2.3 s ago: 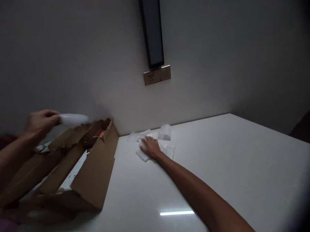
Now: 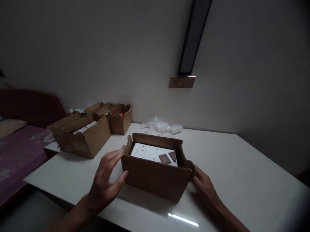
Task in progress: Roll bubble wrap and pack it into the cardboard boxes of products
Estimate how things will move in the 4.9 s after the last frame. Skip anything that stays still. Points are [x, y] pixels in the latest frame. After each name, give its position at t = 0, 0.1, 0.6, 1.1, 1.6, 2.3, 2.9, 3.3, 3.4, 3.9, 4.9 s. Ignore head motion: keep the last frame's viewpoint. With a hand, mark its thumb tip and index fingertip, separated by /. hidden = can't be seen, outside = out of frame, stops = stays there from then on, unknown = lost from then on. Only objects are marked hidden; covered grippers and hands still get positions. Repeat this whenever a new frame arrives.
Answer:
cardboard box with white product carton: [156, 168] [160, 171] [161, 150] [163, 145] [162, 144] [164, 148] [159, 142] stops
bubble wrap sheet: [173, 130] [173, 130] [181, 138] [191, 148] [203, 162] [217, 181] [211, 179] [209, 194] [198, 203] [178, 230] [156, 201]
left hand: [125, 168]/[126, 151] [126, 174]/[120, 154] [149, 160]/[144, 147] [147, 153]/[144, 143] [145, 153]/[143, 143] [145, 156]/[143, 150] [141, 154]/[140, 149] [152, 195]/[150, 171] [170, 223]/[167, 182] outside [146, 219]/[151, 204]
right hand: [188, 168]/[183, 163] [201, 187]/[193, 178] [181, 170]/[177, 158] [177, 130]/[177, 126] [212, 161]/[207, 153] [179, 158]/[176, 154] [215, 175]/[205, 166] [222, 197]/[218, 196] [217, 221]/[212, 220] [179, 222]/[173, 206] [176, 230]/[170, 215]

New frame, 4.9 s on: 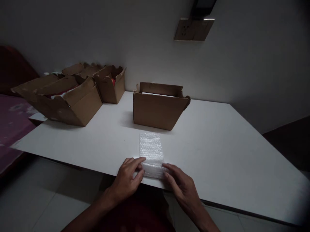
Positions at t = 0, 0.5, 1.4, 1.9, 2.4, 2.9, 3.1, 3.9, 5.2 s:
bubble wrap sheet: [152, 158] [150, 161] [149, 171] [177, 153] [195, 60] [172, 89] [178, 86] [178, 87] [174, 89]
left hand: [141, 170]/[147, 160] [143, 173]/[148, 162] [146, 167]/[140, 146] [142, 101]/[149, 90] [137, 106]/[143, 102] [137, 106]/[143, 102] [137, 106]/[143, 100] [142, 118]/[134, 101] [140, 121]/[135, 108]
right hand: [167, 175]/[163, 167] [162, 172]/[153, 166] [155, 175]/[152, 156] [181, 155]/[179, 159] [197, 80]/[197, 79] [183, 96]/[183, 97] [186, 92]/[188, 92] [179, 99]/[181, 99] [179, 100]/[182, 101]

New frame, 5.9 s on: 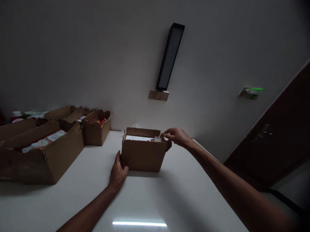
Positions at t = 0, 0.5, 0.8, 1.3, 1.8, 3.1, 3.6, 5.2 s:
cardboard box with white product carton: [143, 151] [143, 150] [171, 173] [172, 177] [172, 176] [158, 166] [214, 176] [205, 140]
bubble wrap sheet: [157, 139] [197, 165] [197, 165] [197, 165] [197, 165] [197, 165] [197, 165] hidden
left hand: [126, 165]/[119, 150] [130, 159]/[127, 150] [146, 188]/[141, 168] [146, 191]/[139, 167] [146, 193]/[139, 169] [145, 178]/[139, 167] [183, 169]/[181, 163] [179, 204]/[186, 195]
right hand: [165, 136]/[165, 138] [160, 159]/[158, 146] [188, 186]/[184, 176] [188, 154]/[181, 159] [194, 143]/[185, 150] unknown

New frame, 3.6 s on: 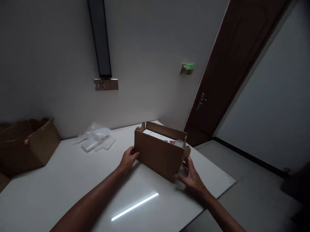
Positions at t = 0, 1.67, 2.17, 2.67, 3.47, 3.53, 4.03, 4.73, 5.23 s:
cardboard box with white product carton: [160, 150] [159, 118] stops
cardboard box with snack packets: [4, 182] [4, 182] [4, 182] outside [49, 223] [45, 227] [97, 168] [104, 163] [95, 162]
bubble wrap sheet: [106, 144] [106, 144] [106, 144] [106, 144] [106, 144] [106, 144] hidden hidden [123, 128]
left hand: [139, 153]/[139, 147] [138, 188]/[144, 176] [132, 180]/[133, 169] outside outside outside [63, 202]/[58, 181] [76, 187]/[67, 173] [74, 186]/[65, 173]
right hand: [173, 173]/[183, 150] [156, 128]/[169, 124] unknown

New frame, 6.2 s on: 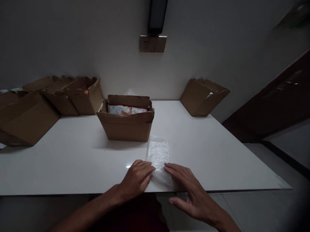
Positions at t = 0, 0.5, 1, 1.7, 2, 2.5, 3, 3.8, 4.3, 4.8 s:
bubble wrap sheet: [159, 161] [160, 159] [159, 156] [156, 160] [156, 158] [148, 168] [151, 164] [166, 102] [120, 114] [119, 113]
left hand: [149, 173]/[158, 170] [152, 176]/[152, 155] [152, 166]/[153, 152] [149, 163]/[152, 153] [144, 165]/[138, 156] [149, 171]/[146, 158] [152, 175]/[149, 156] [110, 128]/[118, 117] [110, 128]/[113, 121] [111, 118]/[111, 108]
right hand: [169, 196]/[163, 168] [166, 173]/[162, 165] [165, 176]/[158, 169] [162, 173]/[156, 167] [163, 165]/[159, 161] [156, 174]/[152, 172] [154, 166]/[150, 164] [169, 113]/[168, 107] [129, 115]/[129, 118] [127, 114]/[125, 117]

